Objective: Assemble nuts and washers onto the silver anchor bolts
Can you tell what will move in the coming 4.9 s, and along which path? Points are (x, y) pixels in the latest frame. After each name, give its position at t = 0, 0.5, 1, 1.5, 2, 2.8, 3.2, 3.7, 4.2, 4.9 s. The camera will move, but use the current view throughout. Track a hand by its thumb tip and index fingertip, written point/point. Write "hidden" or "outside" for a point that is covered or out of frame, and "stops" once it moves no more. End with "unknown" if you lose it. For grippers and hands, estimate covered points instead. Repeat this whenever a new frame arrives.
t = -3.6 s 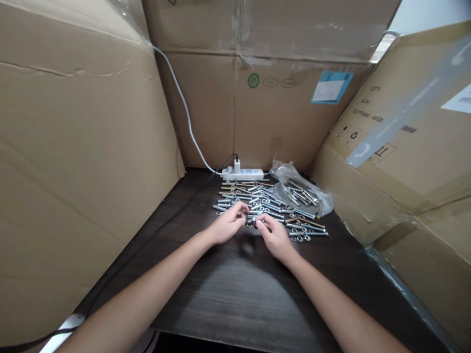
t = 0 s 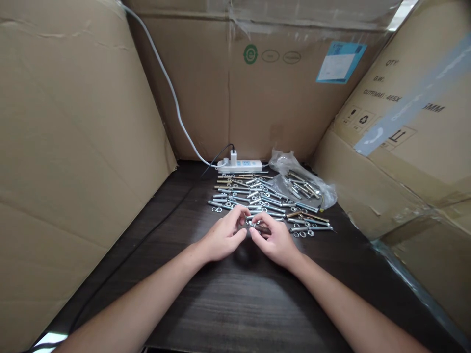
left hand: (246, 228)/(250, 221) (250, 228)/(249, 228) (252, 228)/(248, 233) (249, 226)/(248, 231) (248, 226)/(249, 227) (252, 229)/(251, 229) (251, 227)/(250, 229) (251, 228)/(251, 230) (252, 228)/(252, 233) (249, 232)/(253, 224)

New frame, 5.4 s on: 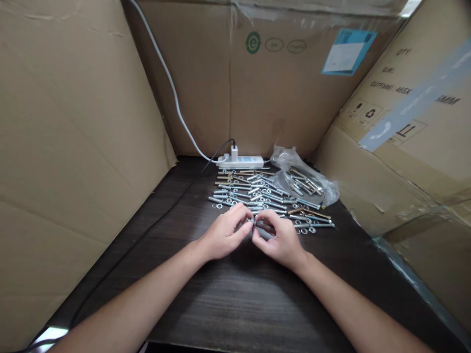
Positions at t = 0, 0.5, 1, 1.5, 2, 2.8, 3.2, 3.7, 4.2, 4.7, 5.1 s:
silver anchor bolt: (262, 226) (262, 225) (262, 226) (262, 224) (254, 221) (255, 219) (256, 222) (255, 221) (252, 226) stops
silver hex nut: (252, 222) (252, 221) (252, 221) (253, 220) (247, 217) (244, 213) (245, 215) stops
left hand: (251, 225)/(253, 225) (251, 222)/(254, 226) (252, 223)/(256, 223) (253, 225)/(256, 222) (245, 222)/(245, 223) (244, 218)/(246, 218) (245, 218)/(247, 219) (244, 220)/(244, 220) stops
right hand: (257, 231)/(256, 223) (257, 231)/(257, 223) (257, 230)/(257, 222) (256, 230)/(258, 221) (258, 226)/(253, 217) (269, 225)/(245, 211) (263, 237)/(247, 213) (266, 236)/(252, 213) (276, 218)/(276, 223) (278, 220)/(278, 223) (276, 223)/(278, 225)

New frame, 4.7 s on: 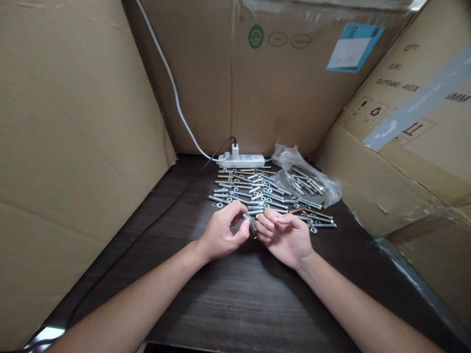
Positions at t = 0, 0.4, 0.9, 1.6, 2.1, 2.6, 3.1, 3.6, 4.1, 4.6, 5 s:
silver anchor bolt: (251, 227) (251, 227) (248, 222) (316, 190) (315, 188) (316, 189) hidden hidden hidden hidden hidden
silver hex nut: (246, 218) (246, 218) (243, 211) (310, 185) (310, 183) (310, 184) hidden hidden hidden hidden hidden
silver anchor bolt: hidden hidden (275, 217) (275, 217) (275, 217) (275, 217) (275, 217) (275, 217) (263, 212) (259, 208) (260, 206)
left hand: (246, 223)/(246, 222) (246, 223)/(245, 222) (244, 215)/(244, 215) (244, 215)/(247, 216) (241, 218)/(244, 220) (239, 218)/(243, 218) (243, 220)/(249, 213) (243, 223)/(249, 215) (241, 223)/(246, 217) (241, 221)/(246, 207) (244, 220)/(247, 205)
right hand: (279, 220)/(280, 224) (277, 223)/(280, 225) (246, 236)/(243, 238) (315, 191)/(316, 195) (319, 193)/(319, 195) (319, 195)/(318, 195) (282, 217)/(278, 216) (280, 217)/(279, 215) (277, 216)/(277, 214) (275, 214)/(273, 212) (277, 210)/(274, 208)

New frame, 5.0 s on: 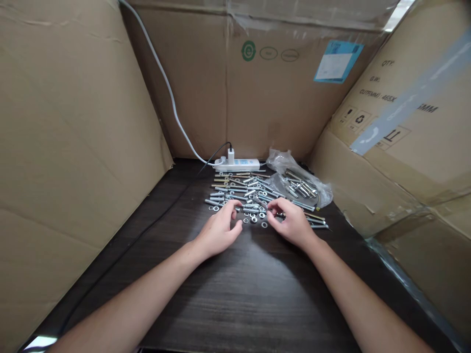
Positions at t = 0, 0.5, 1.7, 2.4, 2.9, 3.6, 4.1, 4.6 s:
silver anchor bolt: (255, 209) (251, 213) (246, 222) (243, 218) (246, 222) (250, 226) (254, 228) (256, 229)
thin silver washer: (264, 225) (264, 225) (264, 225) (264, 225) (263, 226) (264, 221) (259, 213) (261, 214)
left hand: (240, 223)/(243, 208) (245, 227)/(247, 202) (245, 237)/(248, 210) (243, 231)/(245, 206) (245, 236)/(249, 211) (247, 242)/(253, 214) (248, 243)/(260, 217) (251, 243)/(262, 214)
right hand: (271, 213)/(269, 211) (259, 226)/(258, 224) (264, 219)/(261, 220) (270, 229)/(267, 225) (269, 232)/(268, 229) (267, 223)/(267, 225) (262, 210)/(265, 222) (262, 209)/(265, 220)

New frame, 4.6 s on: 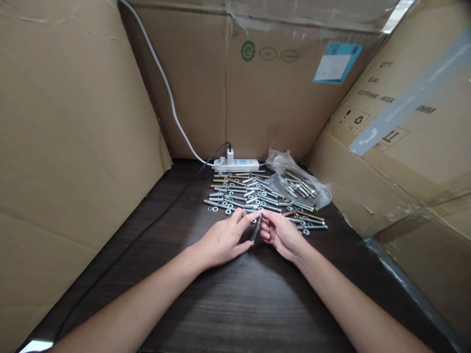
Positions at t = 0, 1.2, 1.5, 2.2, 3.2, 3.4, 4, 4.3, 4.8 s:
silver anchor bolt: (256, 229) (246, 221) (245, 222) (255, 234) stops
left hand: (250, 244)/(261, 215) (245, 235)/(244, 209) (243, 235)/(244, 210) (253, 251)/(259, 217) (248, 245)/(257, 216) (248, 245)/(257, 213) (247, 247)/(256, 215) (248, 247)/(253, 218) (251, 249)/(254, 220)
right hand: (262, 210)/(264, 221) (257, 223)/(251, 220) (250, 228)/(247, 224) (257, 214)/(253, 216) stops

